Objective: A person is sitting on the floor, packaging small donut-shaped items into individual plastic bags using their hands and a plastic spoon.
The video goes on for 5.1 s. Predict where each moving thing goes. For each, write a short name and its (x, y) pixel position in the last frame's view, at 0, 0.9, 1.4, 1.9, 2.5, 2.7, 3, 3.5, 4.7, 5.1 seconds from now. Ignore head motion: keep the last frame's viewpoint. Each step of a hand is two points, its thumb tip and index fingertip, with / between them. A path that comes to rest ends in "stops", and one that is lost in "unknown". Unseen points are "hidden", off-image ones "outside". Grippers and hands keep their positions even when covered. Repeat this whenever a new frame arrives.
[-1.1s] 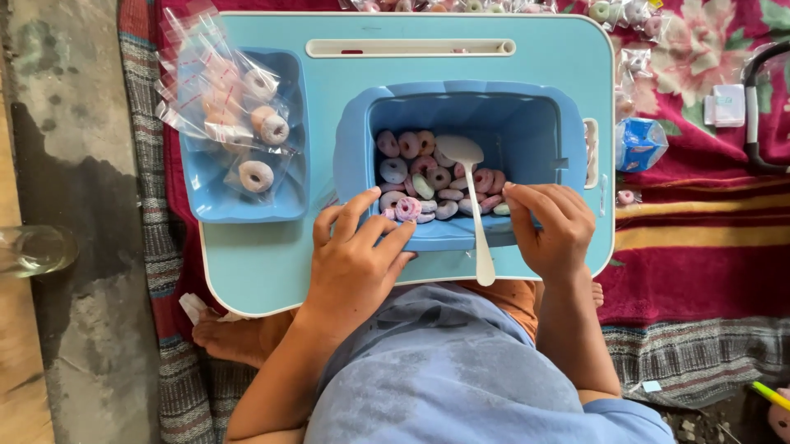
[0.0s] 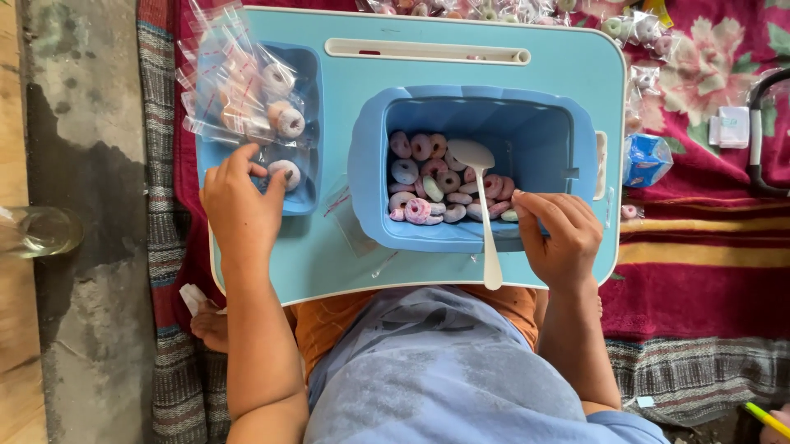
white donut in small clear plastic bag: (283, 175) (242, 224) (457, 171) (465, 187) (462, 207) (461, 211) (462, 212) (466, 212) (450, 228) (448, 233)
left hand: (281, 175)/(256, 152) (256, 226)/(236, 191) (466, 190)/(456, 152) (459, 180)/(457, 163) (470, 191)/(474, 188) (470, 192)/(477, 188) (470, 195)/(479, 190) (467, 200)/(477, 207) stops
right hand: (521, 200)/(513, 197) (522, 199)/(515, 196) (507, 199)/(489, 170) (490, 177)/(485, 181) (480, 173)/(469, 175) (476, 176)/(470, 181) (477, 178)/(475, 184) (493, 185)/(486, 191) (479, 189)/(474, 193) (482, 190)/(476, 194)

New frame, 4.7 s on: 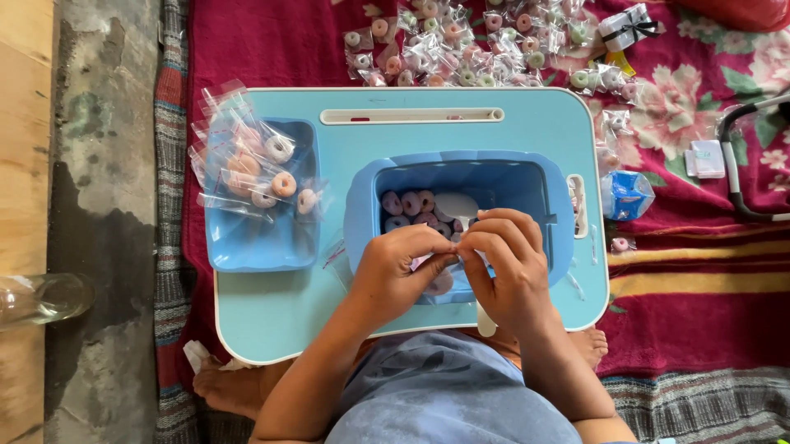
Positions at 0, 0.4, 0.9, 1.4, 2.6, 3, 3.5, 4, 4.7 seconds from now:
white donut in small clear plastic bag: (441, 277) (439, 282) (441, 280) (444, 285) (446, 287) (450, 276) (435, 264) (446, 258) (455, 260)
left hand: (452, 250)/(463, 255) (452, 253)/(462, 258) (452, 255)/(460, 258) (457, 259)/(460, 265) (457, 263)/(455, 271) (452, 267)/(452, 275) (421, 248)/(427, 250) (434, 245)/(437, 245) (442, 252)/(445, 242)
right hand: (464, 240)/(459, 244) (467, 241)/(462, 245) (460, 246)/(453, 243) (469, 243)/(459, 247) (466, 245)/(472, 269) (543, 211)/(536, 232) (589, 232)/(588, 213) (599, 232)/(617, 212) (484, 244)/(475, 244)

